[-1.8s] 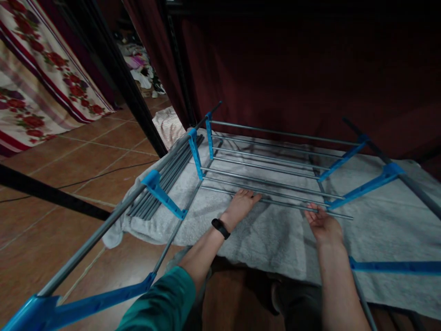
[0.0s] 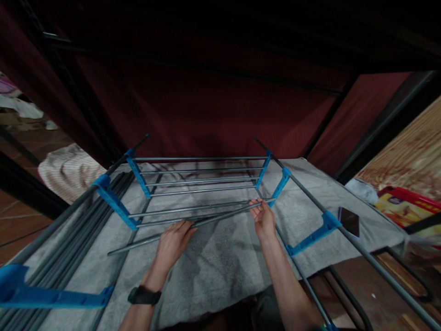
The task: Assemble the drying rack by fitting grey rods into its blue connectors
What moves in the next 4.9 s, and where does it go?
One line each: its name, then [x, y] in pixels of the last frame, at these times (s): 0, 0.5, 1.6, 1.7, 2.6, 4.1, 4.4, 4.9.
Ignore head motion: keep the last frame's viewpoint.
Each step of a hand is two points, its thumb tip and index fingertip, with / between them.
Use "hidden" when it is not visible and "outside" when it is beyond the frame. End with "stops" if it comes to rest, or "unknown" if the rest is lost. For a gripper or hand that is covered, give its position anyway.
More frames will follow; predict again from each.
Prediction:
grey metal rod: [200, 223] [203, 222] [202, 224] [202, 224] [206, 222] [227, 225] stops
left hand: [194, 229]/[195, 227] [201, 227]/[201, 225] [205, 228]/[201, 226] [205, 228]/[201, 227] [201, 226]/[200, 224] [210, 233]/[213, 228] [206, 234]/[212, 229] [209, 233]/[209, 230]
right hand: [262, 201]/[260, 201] [273, 196]/[267, 197] [271, 197]/[267, 200] [272, 197]/[267, 200] [273, 201]/[269, 202] [277, 216]/[275, 211] [277, 214]/[273, 211] [274, 214]/[271, 210]

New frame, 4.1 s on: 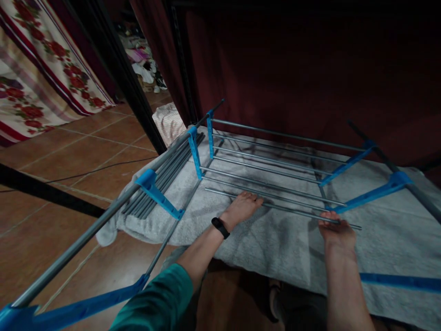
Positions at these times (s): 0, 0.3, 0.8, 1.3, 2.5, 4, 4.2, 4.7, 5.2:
grey metal rod: [274, 206] [273, 206] [272, 204] [258, 195] [258, 191] [257, 183] [259, 184] [270, 174] [269, 172]
left hand: [259, 206]/[261, 203] [254, 205]/[260, 203] [258, 206]/[257, 203] [248, 197]/[248, 196] [255, 195]/[254, 191] [251, 188]/[256, 183] [249, 187]/[256, 183] [254, 177]/[259, 172] [256, 176]/[260, 170]
right hand: [340, 223]/[340, 217] [341, 221]/[338, 216] [337, 221]/[335, 214] [351, 204]/[339, 201] [343, 191]/[338, 190] [345, 190]/[339, 189] [342, 191]/[340, 191] [322, 186]/[317, 185] [271, 185]/[268, 172]

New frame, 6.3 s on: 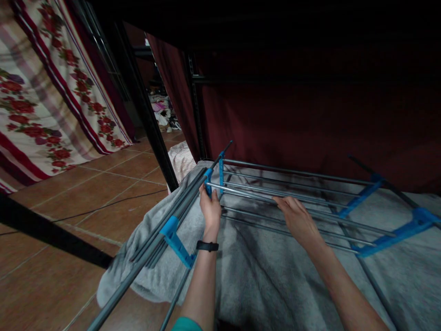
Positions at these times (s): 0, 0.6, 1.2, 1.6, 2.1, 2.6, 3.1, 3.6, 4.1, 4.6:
left hand: [214, 191]/[206, 181] [213, 191]/[211, 184] [207, 186]/[209, 184] [208, 186]/[209, 183] [208, 185]/[208, 182] [207, 185]/[208, 183] [207, 185]/[207, 183] stops
right hand: [285, 211]/[272, 199] [286, 212]/[273, 201] [284, 214]/[272, 202] [232, 200]/[225, 192] [215, 191]/[211, 190] [214, 189]/[211, 187] [219, 197]/[213, 194] [218, 197]/[214, 194] [216, 198]/[214, 197] [214, 197]/[215, 196]

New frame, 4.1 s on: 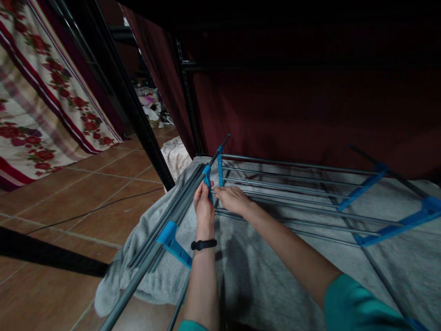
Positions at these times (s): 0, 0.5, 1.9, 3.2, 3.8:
left hand: [206, 184]/[207, 180] [207, 187]/[207, 181] [218, 204]/[215, 200] stops
right hand: [215, 197]/[213, 195] [213, 195]/[214, 194] [243, 211]/[234, 208] [241, 210]/[235, 211] [327, 244]/[319, 234]

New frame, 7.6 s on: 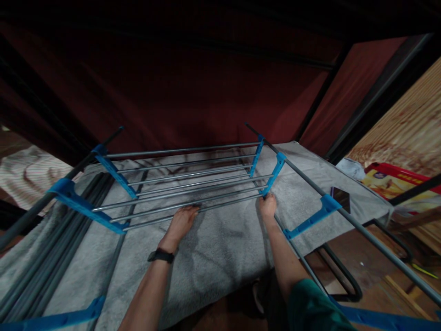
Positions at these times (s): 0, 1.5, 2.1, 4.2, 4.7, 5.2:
drying rack frame with blue connectors: [201, 201] [202, 201] [200, 199] [203, 192] stops
left hand: [196, 213]/[200, 210] [147, 227]/[150, 233] [112, 223]/[104, 220] unknown
right hand: [264, 199]/[264, 198] [259, 195]/[263, 192] [263, 191]/[263, 190] [220, 242]/[213, 233] [220, 243]/[213, 233] [231, 238]/[227, 231]

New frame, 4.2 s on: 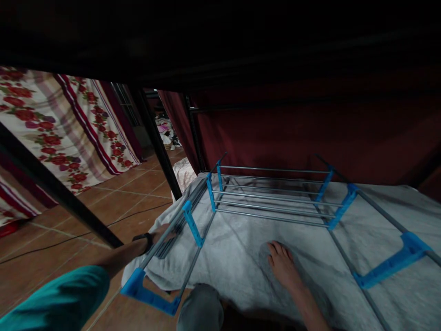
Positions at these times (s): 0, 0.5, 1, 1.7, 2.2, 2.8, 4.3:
grey metal rod: hidden hidden hidden [261, 262] [282, 234] [277, 229] [259, 225]
right hand: [272, 258]/[267, 246] [272, 258]/[267, 247] [284, 254]/[281, 248] [316, 244]/[315, 243] [321, 241]/[320, 238] [318, 238]/[317, 235] [330, 232]/[333, 235]

